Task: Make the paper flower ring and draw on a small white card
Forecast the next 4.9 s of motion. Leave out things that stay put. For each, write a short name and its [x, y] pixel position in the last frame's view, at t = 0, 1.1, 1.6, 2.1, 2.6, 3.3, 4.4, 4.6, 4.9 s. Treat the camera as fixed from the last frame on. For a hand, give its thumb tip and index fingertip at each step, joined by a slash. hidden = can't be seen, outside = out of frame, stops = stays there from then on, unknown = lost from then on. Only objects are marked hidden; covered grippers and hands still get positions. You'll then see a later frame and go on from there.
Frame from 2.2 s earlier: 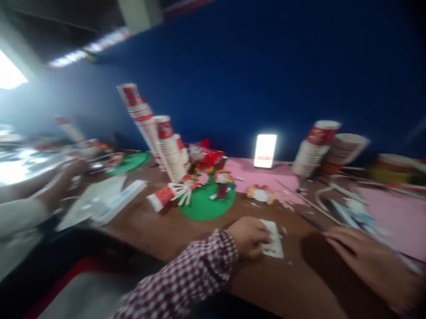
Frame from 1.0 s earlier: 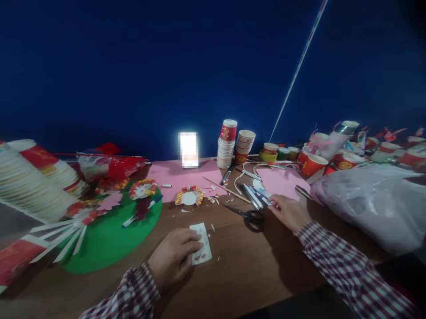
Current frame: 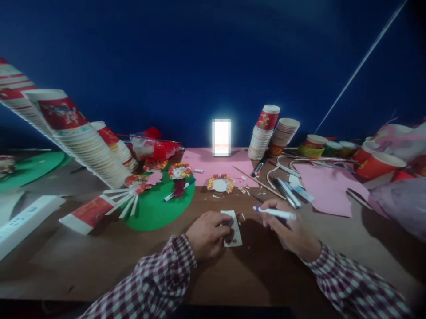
white acrylic marker with purple tip: [274, 213] [251, 201] [262, 200] [322, 203] [307, 204] stops
white marker: [288, 193] [288, 193] [288, 193] [288, 193] [288, 193] [282, 184] [253, 197] [253, 201] [251, 203]
right hand: [264, 214]/[261, 211] [243, 203]/[243, 209] [260, 201]/[251, 190] [327, 204]/[310, 193] [311, 194]/[300, 186] [289, 191]/[286, 185] [245, 201]/[244, 203] [243, 202]/[243, 208] [240, 205]/[238, 209]

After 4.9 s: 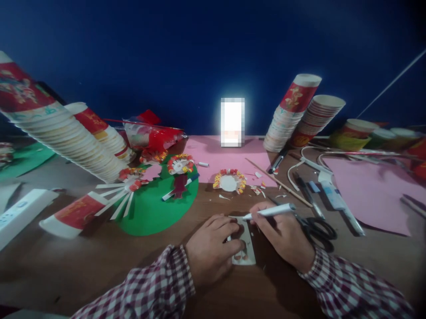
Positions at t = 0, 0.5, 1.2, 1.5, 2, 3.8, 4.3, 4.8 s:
white marker: [270, 212] [265, 213] [265, 214] [265, 214] [264, 214] [307, 189] [289, 185] [289, 185]
black pen: [310, 198] [310, 198] [310, 198] [310, 198] [310, 198] hidden [303, 190] [328, 187]
right hand: [256, 214]/[252, 218] [253, 215]/[249, 217] [253, 215]/[249, 217] [252, 215]/[249, 217] [252, 216]/[250, 217] [309, 178]/[293, 172] [310, 189]/[308, 182] [311, 185]/[311, 183]

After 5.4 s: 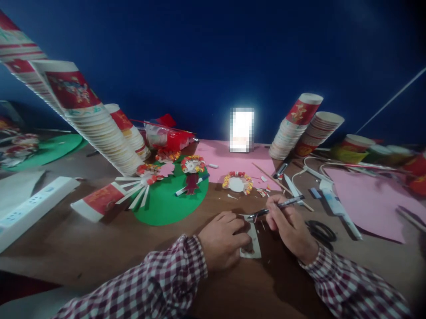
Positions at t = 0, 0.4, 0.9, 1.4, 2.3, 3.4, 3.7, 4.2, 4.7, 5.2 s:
right hand: [269, 202]/[267, 209] [272, 199]/[263, 205] [260, 211]/[258, 214] [259, 209]/[256, 214] [258, 209]/[256, 214] [259, 209]/[257, 216] stops

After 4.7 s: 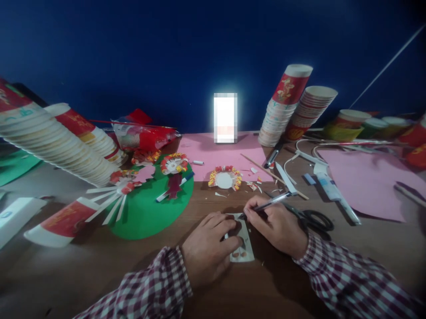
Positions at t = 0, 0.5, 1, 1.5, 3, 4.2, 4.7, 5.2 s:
black pen: [269, 204] [269, 204] [268, 203] [268, 204] [288, 224] [312, 198] [312, 198] hidden
white and blue eraser: [330, 188] [330, 188] [330, 188] [330, 188] [330, 188] [324, 181] [374, 183] [303, 191]
right hand: [248, 209]/[248, 218] [248, 209]/[248, 218] [249, 209]/[248, 218] [249, 210]/[249, 219] [270, 205]/[259, 198] [329, 184]/[331, 178] [365, 178]/[365, 184] [300, 195]/[296, 195]

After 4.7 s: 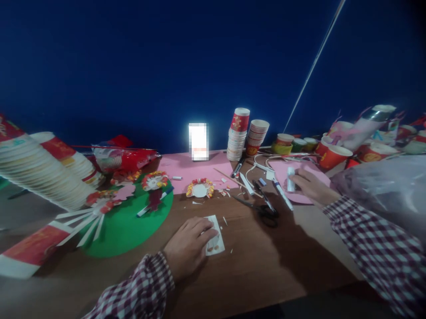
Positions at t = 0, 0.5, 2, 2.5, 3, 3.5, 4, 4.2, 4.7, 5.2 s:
white and blue eraser: [291, 179] [252, 189] [273, 211] [233, 208] [187, 175] [185, 184] [199, 176] [203, 177] [197, 174] [227, 186]
left hand: [202, 243]/[217, 234] [203, 245]/[217, 235] [201, 244]/[217, 235] [208, 249]/[215, 236] [211, 252]/[215, 235] [210, 253]/[215, 234] [211, 250]/[214, 234] [208, 249]/[214, 236] [208, 250]/[215, 235] [203, 245]/[215, 236]
right hand: [287, 177]/[288, 181] [250, 192]/[249, 193] [268, 215]/[264, 210] [227, 212]/[226, 210] [187, 177]/[189, 178] [184, 186]/[188, 186] [199, 179]/[198, 177] [202, 182]/[201, 174] [199, 180]/[195, 174] [222, 192]/[221, 183]

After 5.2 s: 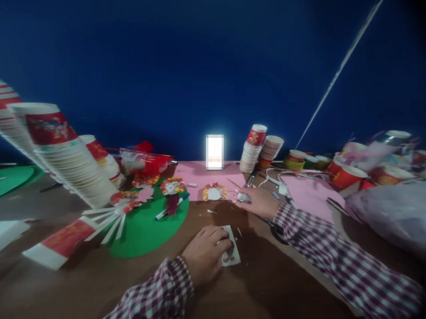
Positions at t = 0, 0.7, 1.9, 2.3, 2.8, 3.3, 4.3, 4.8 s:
white and blue eraser: [244, 198] [315, 206] [358, 193] [325, 210] [256, 223] [256, 218] stops
pink paper sheet with a cut edge: [309, 195] [309, 195] [328, 190] [308, 194] stops
left hand: [220, 254]/[232, 246] [218, 248]/[234, 245] [218, 249]/[233, 244] [218, 251]/[234, 245] [220, 254]/[234, 246] [222, 256]/[233, 246] [225, 253]/[232, 245] [230, 260]/[231, 247]
right hand: [239, 203]/[238, 194] [307, 207]/[315, 211] [350, 190]/[352, 192] [313, 208]/[313, 198] [259, 226]/[256, 221] [256, 219]/[255, 215] outside [189, 174]/[184, 170]

